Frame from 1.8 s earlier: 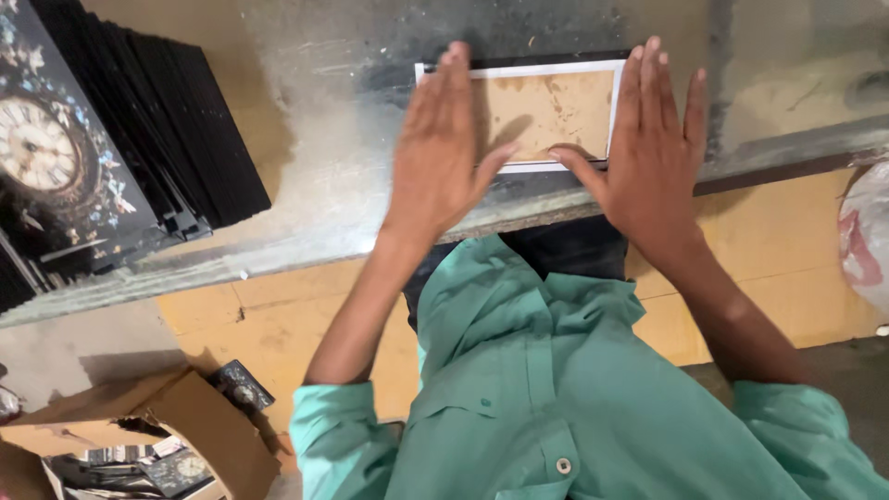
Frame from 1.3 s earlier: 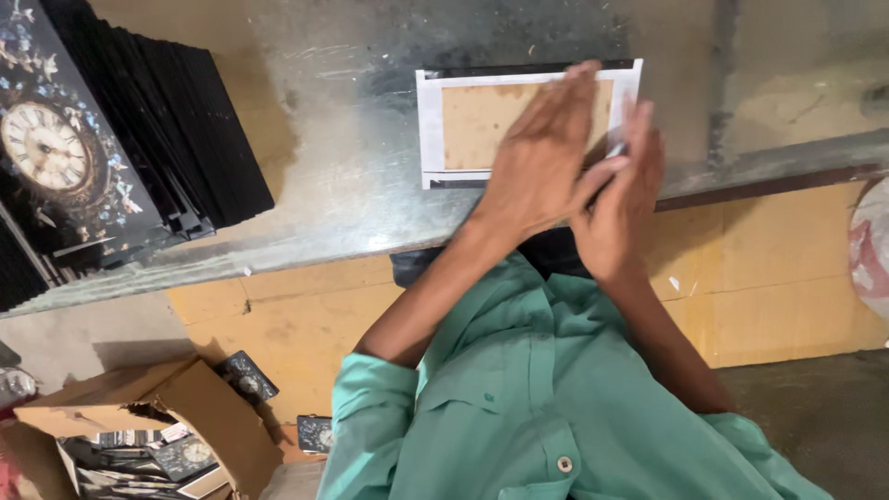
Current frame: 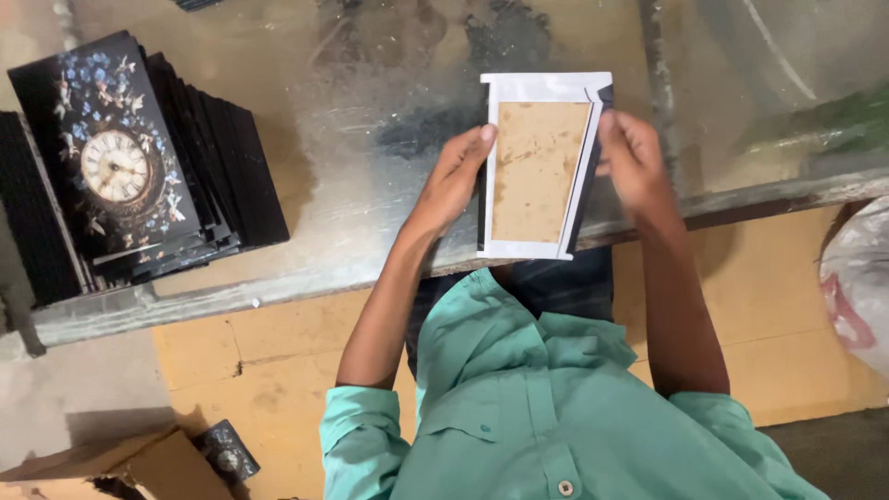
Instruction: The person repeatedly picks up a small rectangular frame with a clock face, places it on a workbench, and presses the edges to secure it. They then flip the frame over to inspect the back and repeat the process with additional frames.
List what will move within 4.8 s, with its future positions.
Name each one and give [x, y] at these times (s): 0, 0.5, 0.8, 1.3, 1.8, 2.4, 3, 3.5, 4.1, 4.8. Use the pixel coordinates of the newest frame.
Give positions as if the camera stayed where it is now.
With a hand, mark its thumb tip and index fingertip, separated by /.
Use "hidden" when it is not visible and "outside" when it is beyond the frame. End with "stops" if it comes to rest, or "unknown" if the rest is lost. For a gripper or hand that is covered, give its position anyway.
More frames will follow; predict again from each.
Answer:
cardboard panel wrapped in black and white paper: [536, 169] [520, 161] [525, 166] [524, 167] [520, 167] [527, 173] [531, 174] [532, 172] [534, 177] [536, 180]
left hand: [493, 131]/[515, 136] [465, 75]/[491, 99] [474, 81]/[487, 95] [496, 94]/[489, 74] [454, 107]/[456, 62] [461, 92]/[468, 105] [485, 102]/[497, 97] [488, 96]/[497, 101] [476, 125]/[490, 102] [479, 133]/[493, 111]
right hand: [597, 116]/[572, 121] [574, 79]/[551, 89] [580, 86]/[558, 94] [574, 88]/[554, 96] [573, 91]/[550, 96] [579, 90]/[557, 100] [581, 90]/[559, 95] [579, 89]/[559, 100] [576, 94]/[555, 100] [576, 98]/[558, 109]

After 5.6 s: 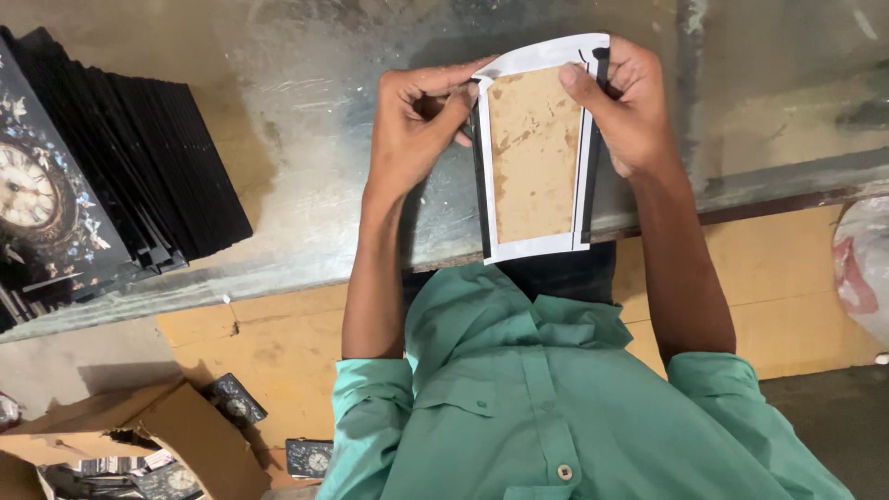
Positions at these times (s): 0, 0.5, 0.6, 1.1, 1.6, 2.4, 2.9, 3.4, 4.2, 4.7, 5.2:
cardboard panel wrapped in black and white paper: [535, 153] [529, 151] [530, 149] [529, 150] [526, 149] [525, 143] [522, 145] [515, 156] [512, 151] [509, 159] [500, 167]
left hand: [474, 86]/[491, 56] [477, 66]/[491, 59] [478, 65]/[490, 57] [482, 66]/[492, 51] [467, 55]/[487, 53] [480, 56]/[485, 38] [478, 62]/[478, 60] [477, 117]/[468, 56] [465, 82]/[488, 57] [550, 10]/[540, 6] outside
right hand: [565, 68]/[559, 60] [556, 70]/[553, 57] [555, 71]/[552, 58] [537, 79]/[555, 17] [500, 33]/[509, 33] [500, 28]/[515, 29] [526, 10]/outside [544, 83]/[543, 67] [523, 143]/[509, 79] [516, 146]/[566, 77] [497, 193]/[624, 85]

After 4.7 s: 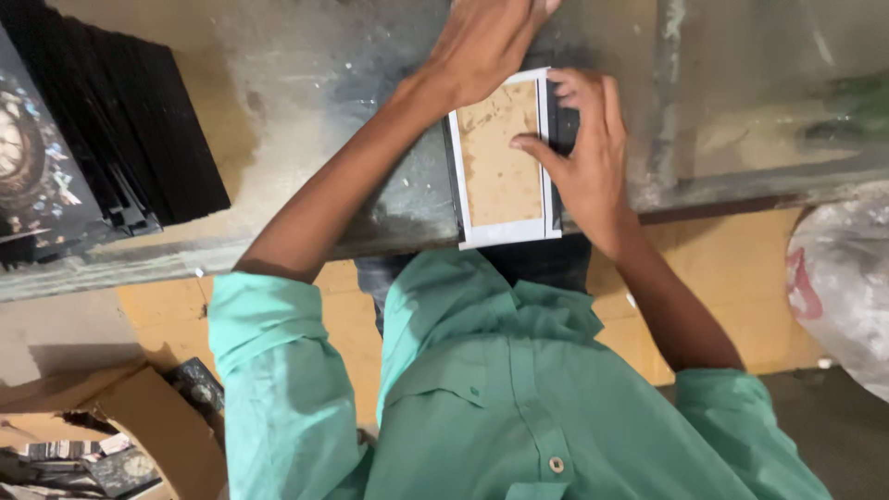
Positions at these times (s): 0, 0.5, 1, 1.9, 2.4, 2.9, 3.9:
cardboard panel wrapped in black and white paper: [503, 157] [494, 165] [555, 29] [523, 162] [512, 170] [490, 175] [493, 172]
left hand: [549, 12]/[539, 8] outside [451, 114]/[452, 93] [458, 85]/[498, 89] [479, 96]/[494, 77] [447, 119]/[458, 71] [517, 56]/[533, 20]
right hand: [511, 143]/[563, 78] [490, 190]/[619, 87] [609, 174]/[685, 122] [639, 102]/[593, 100] [582, 105]/[569, 98] [534, 124]/[530, 94] [496, 171]/[528, 98]

